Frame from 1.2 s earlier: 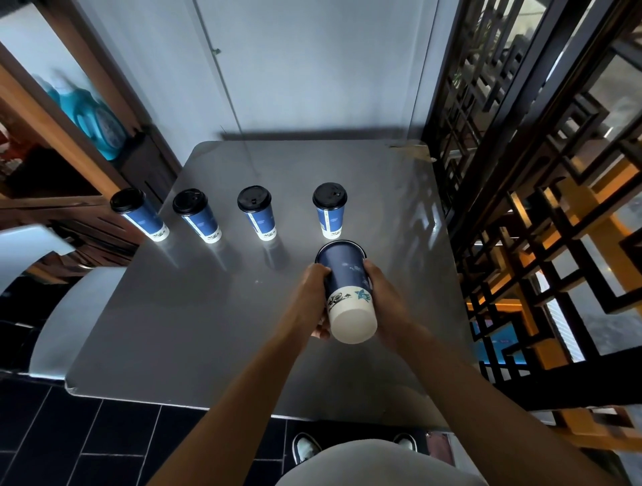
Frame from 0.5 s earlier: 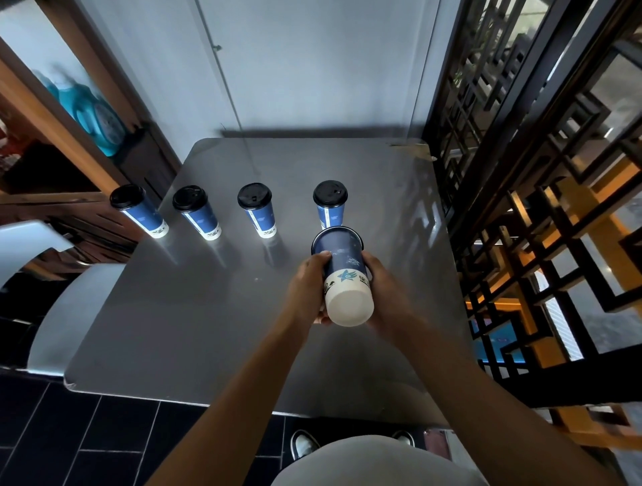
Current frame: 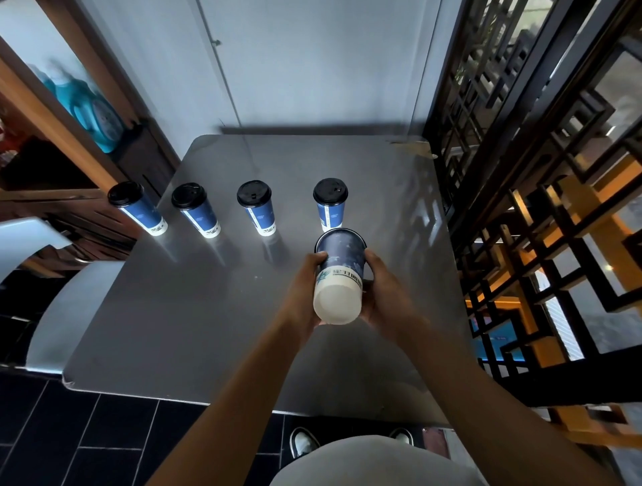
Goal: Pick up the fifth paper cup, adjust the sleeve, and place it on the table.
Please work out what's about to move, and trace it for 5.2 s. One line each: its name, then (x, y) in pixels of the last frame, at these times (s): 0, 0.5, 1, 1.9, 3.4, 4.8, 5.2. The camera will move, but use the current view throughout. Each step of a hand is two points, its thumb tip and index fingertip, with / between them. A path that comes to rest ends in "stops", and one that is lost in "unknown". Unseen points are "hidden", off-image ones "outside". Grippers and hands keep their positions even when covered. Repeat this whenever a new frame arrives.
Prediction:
blue and white paper cup with black lid: (339, 274) (349, 279) (348, 280) (344, 282) (348, 286) stops
left hand: (328, 258)/(337, 271) (337, 262)/(343, 276) (348, 260)/(350, 273) (348, 264)/(332, 259) (333, 266)/(344, 282) (331, 265)/(344, 286) (345, 265)/(345, 283)

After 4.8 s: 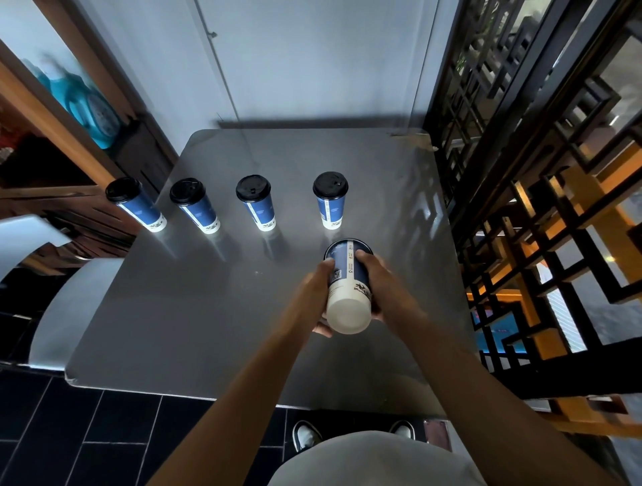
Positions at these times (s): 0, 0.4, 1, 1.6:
blue and white paper cup with black lid: (348, 285) (351, 284) (356, 281) (401, 248)
left hand: (332, 259)/(345, 281) (347, 259)/(346, 278) (343, 284)/(341, 272) (387, 263)/(387, 239)
right hand: (356, 251)/(354, 253) (355, 252)/(352, 261) (357, 297)/(365, 279) (396, 266)/(410, 249)

